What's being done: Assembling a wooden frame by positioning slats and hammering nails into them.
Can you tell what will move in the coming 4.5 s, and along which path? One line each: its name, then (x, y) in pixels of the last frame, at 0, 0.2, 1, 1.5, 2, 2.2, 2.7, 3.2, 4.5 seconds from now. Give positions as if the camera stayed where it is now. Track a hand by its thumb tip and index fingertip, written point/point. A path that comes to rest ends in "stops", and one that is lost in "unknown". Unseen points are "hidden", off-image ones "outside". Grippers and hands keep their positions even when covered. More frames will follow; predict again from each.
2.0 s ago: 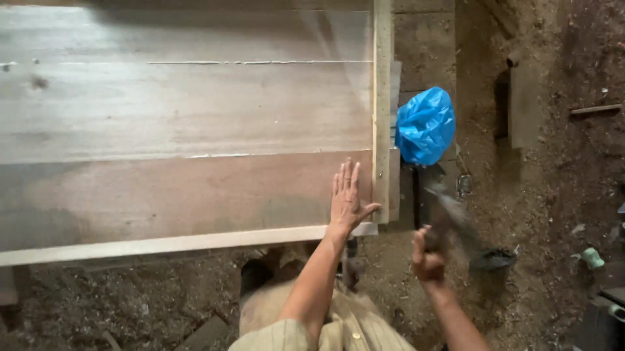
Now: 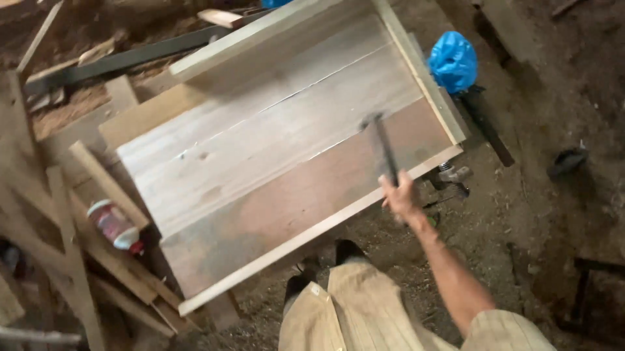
claw hammer with dark handle: (387, 159) (467, 93) (348, 184) (248, 245) (190, 297) (189, 295) (198, 299) (194, 307) (210, 302)
light wooden slat with nail holes: hidden hidden hidden (74, 267) (74, 267) (74, 267) (74, 267) (74, 267) (20, 285)
long thin wooden slat: hidden hidden (75, 270) (75, 270) (78, 248) (90, 257) (94, 236) stops
right hand: (382, 178)/(386, 185) (441, 120)/(443, 127) (344, 206)/(350, 212) (256, 271)/(267, 265) (197, 325)/(209, 318) (195, 326)/(207, 315) (201, 330)/(216, 321) (197, 337)/(211, 327) (213, 331)/(227, 325)

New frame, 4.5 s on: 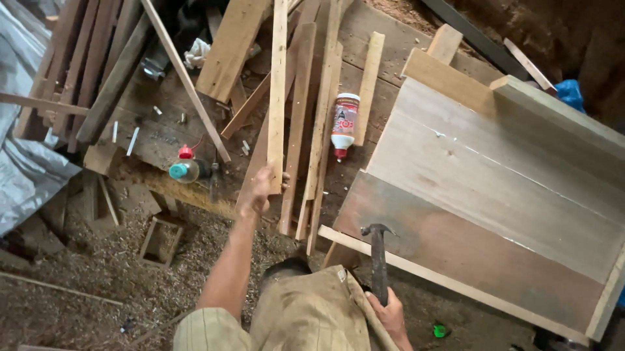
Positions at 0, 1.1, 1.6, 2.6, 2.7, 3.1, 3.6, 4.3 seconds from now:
claw hammer with dark handle: (379, 266) (496, 350) outside (507, 301) (492, 291) (355, 275) (323, 287) (281, 263)
light wooden slat with nail holes: (278, 98) (509, 199) (488, 221) (426, 237) (380, 240) (253, 235) (239, 245) (230, 311)
left hand: (272, 162)/(280, 157) (484, 280)/(491, 257) (486, 274)/(485, 259) (424, 332)/(415, 295) (376, 333)/(372, 311) (244, 307)/(241, 300) (217, 308)/(218, 296) outside
right hand: (369, 291)/(373, 295) outside outside (495, 322)/(499, 332) (483, 315)/(485, 319) (344, 303)/(346, 308) (319, 317)/(324, 319) (278, 290)/(287, 262)

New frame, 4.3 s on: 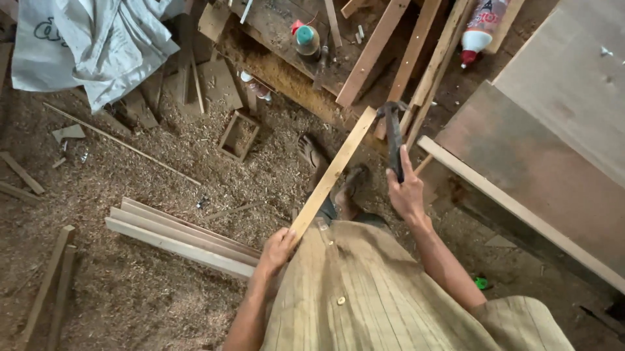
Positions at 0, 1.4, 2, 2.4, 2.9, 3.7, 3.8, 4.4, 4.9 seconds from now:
claw hammer with dark handle: (394, 146) (362, 178) (385, 149) (389, 157) (370, 202) (393, 200) (397, 196) (402, 172) (418, 145)
light wooden slat with nail holes: (323, 189) (316, 188) (321, 187) (320, 189) (318, 193) (323, 186) (327, 163) (240, 174) (309, 233)
left hand: (293, 232)/(295, 241) (293, 228)/(294, 239) (294, 230)/(296, 241) (294, 232)/(295, 243) (300, 232)/(300, 245) (295, 241)/(293, 253) (295, 237)/(298, 237) (258, 211)/(200, 199) (270, 268)/(275, 269)
right hand: (386, 172)/(401, 147) (363, 201)/(368, 177) (378, 174)/(391, 152) (385, 188)/(397, 164) (377, 230)/(381, 203) (388, 230)/(397, 229) (379, 225)/(390, 229) (386, 220)/(400, 206) (407, 182)/(415, 178)

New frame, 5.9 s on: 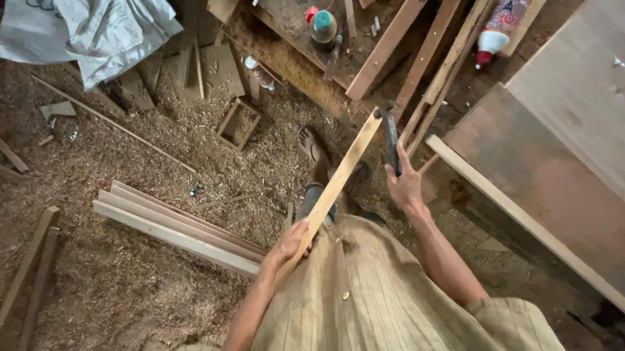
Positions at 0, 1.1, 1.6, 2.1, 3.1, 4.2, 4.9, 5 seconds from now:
claw hammer with dark handle: (392, 142) (381, 147) (376, 152) (389, 163) (362, 189) (356, 207) (361, 208) (369, 207)
light wooden slat with nail holes: (330, 194) (318, 198) (319, 198) (320, 200) (318, 203) (317, 211) stops
left hand: (312, 221)/(318, 225) (295, 227)/(299, 230) (296, 228)/(300, 234) (298, 229)/(302, 235) (301, 230)/(300, 234) (297, 231)/(302, 233) (292, 230)/(298, 234) (295, 227)/(299, 229)
right hand: (382, 167)/(394, 142) (375, 171)/(388, 148) (369, 174)/(380, 153) (379, 188)/(393, 161) (364, 211)/(369, 187) (367, 234)/(365, 206) (368, 233)/(369, 207) (372, 234)/(378, 209)

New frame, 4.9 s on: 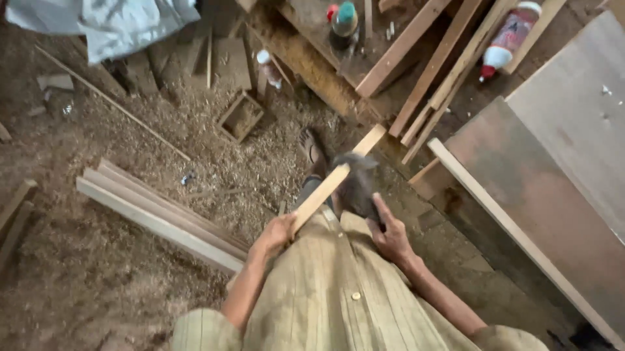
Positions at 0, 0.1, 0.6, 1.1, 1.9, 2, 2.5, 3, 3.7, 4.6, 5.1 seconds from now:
claw hammer with dark handle: (365, 195) (373, 194) (366, 189) (403, 178) (384, 189) (396, 184) (379, 194) (386, 187) (416, 305) hidden hidden
light wooden slat with nail holes: (317, 197) (318, 196) (325, 188) (352, 168) (355, 167) (355, 166) (355, 164) (350, 160) (468, 170) (603, 229) outside
left hand: (293, 214)/(297, 220) (295, 212)/(298, 216) (298, 214)/(300, 219) (348, 177)/(349, 185) (349, 177)/(350, 189) (347, 177)/(349, 192) (348, 178)/(347, 196) (340, 179)/(339, 189) (420, 207)/(426, 187) (582, 242)/(592, 227) outside
right hand: (370, 220)/(374, 194) (374, 221)/(382, 197) (372, 216)/(383, 186) (397, 203)/(400, 205) (385, 216)/(389, 217) (389, 214)/(391, 218) (380, 221)/(388, 217) (392, 220)/(399, 215) (412, 299)/(405, 304) unknown

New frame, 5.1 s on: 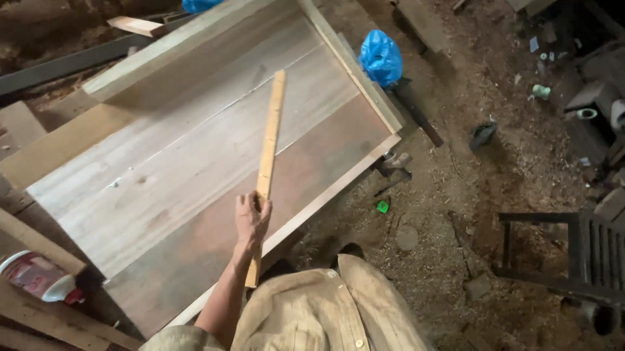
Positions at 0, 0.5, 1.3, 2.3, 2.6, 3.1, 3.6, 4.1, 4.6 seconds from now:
claw hammer with dark handle: hidden (459, 204) (369, 54) (280, 21) (314, 21) (380, 64) (395, 151) (390, 112) (379, 55)
light wooden slat with nail holes: (265, 177) (301, 156) (322, 132) (320, 124) (319, 128) (313, 132) stops
small metal nail: hidden hidden hidden hidden hidden hidden (331, 50) (317, 27) (322, 19)
left hand: (268, 202)/(256, 192) (324, 171)/(309, 162) (296, 86)/(279, 79) (292, 79)/(270, 71) (295, 80)/(276, 69) (341, 87)/(339, 83) (337, 51)/(331, 49) (318, 29)/(316, 27) (324, 21)/(321, 19)

